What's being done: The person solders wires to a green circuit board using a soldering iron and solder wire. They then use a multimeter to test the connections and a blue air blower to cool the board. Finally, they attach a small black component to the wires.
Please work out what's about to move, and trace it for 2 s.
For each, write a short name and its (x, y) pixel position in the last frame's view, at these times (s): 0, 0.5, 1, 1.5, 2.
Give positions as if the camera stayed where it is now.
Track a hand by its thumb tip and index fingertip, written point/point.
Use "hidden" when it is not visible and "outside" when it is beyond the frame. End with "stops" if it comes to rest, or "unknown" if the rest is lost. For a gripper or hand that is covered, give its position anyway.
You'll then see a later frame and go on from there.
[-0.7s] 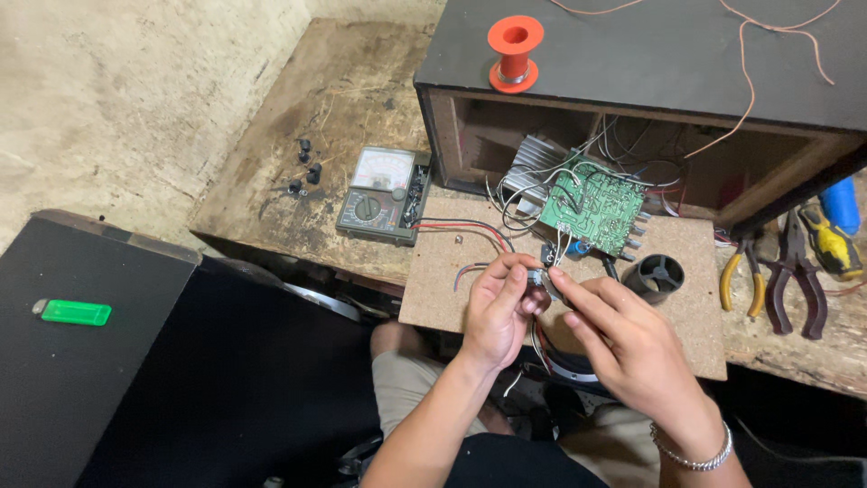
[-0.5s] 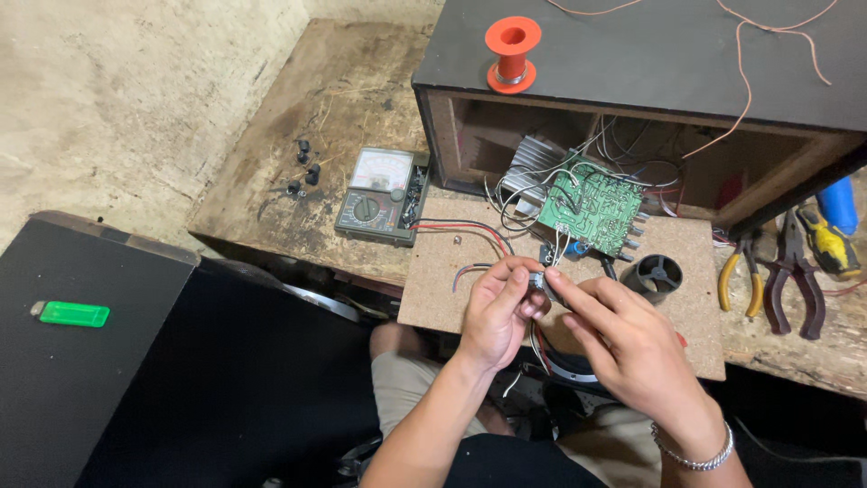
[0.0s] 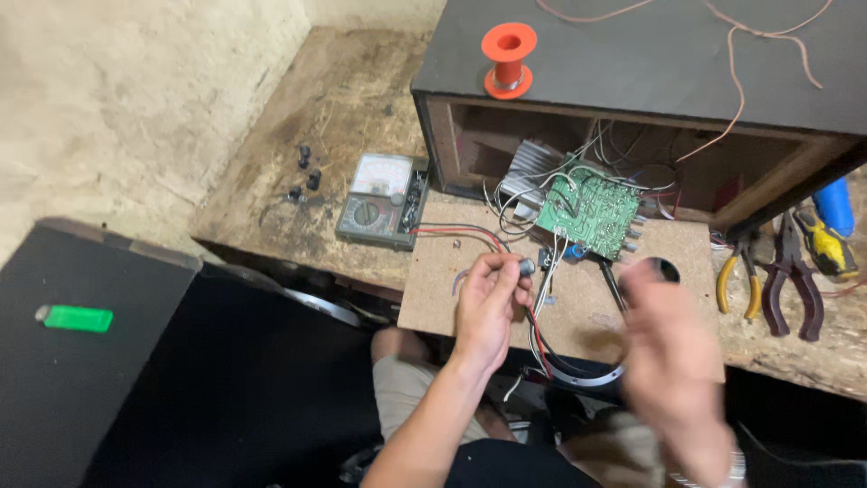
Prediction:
small cylindrical capacitor: (524, 268) (480, 341) (528, 388) (508, 396) (480, 404)
red-handled screwdriver: (775, 308) (856, 281) (856, 281) hidden hidden
black multimeter probe lead: (612, 285) (612, 285) (597, 301) (515, 423) (509, 412)
red multimeter probe lead: (538, 342) (538, 342) (538, 342) (500, 369) (484, 403)
left hand: (513, 265)/(515, 263) (497, 338)/(494, 329) (549, 397)/(546, 387) (525, 408)/(521, 395) (471, 396)/(498, 399)
right hand: (650, 316)/(639, 290) (797, 321)/(799, 298) (566, 386)/(566, 373) (550, 413)/(544, 393) (512, 463)/(511, 439)

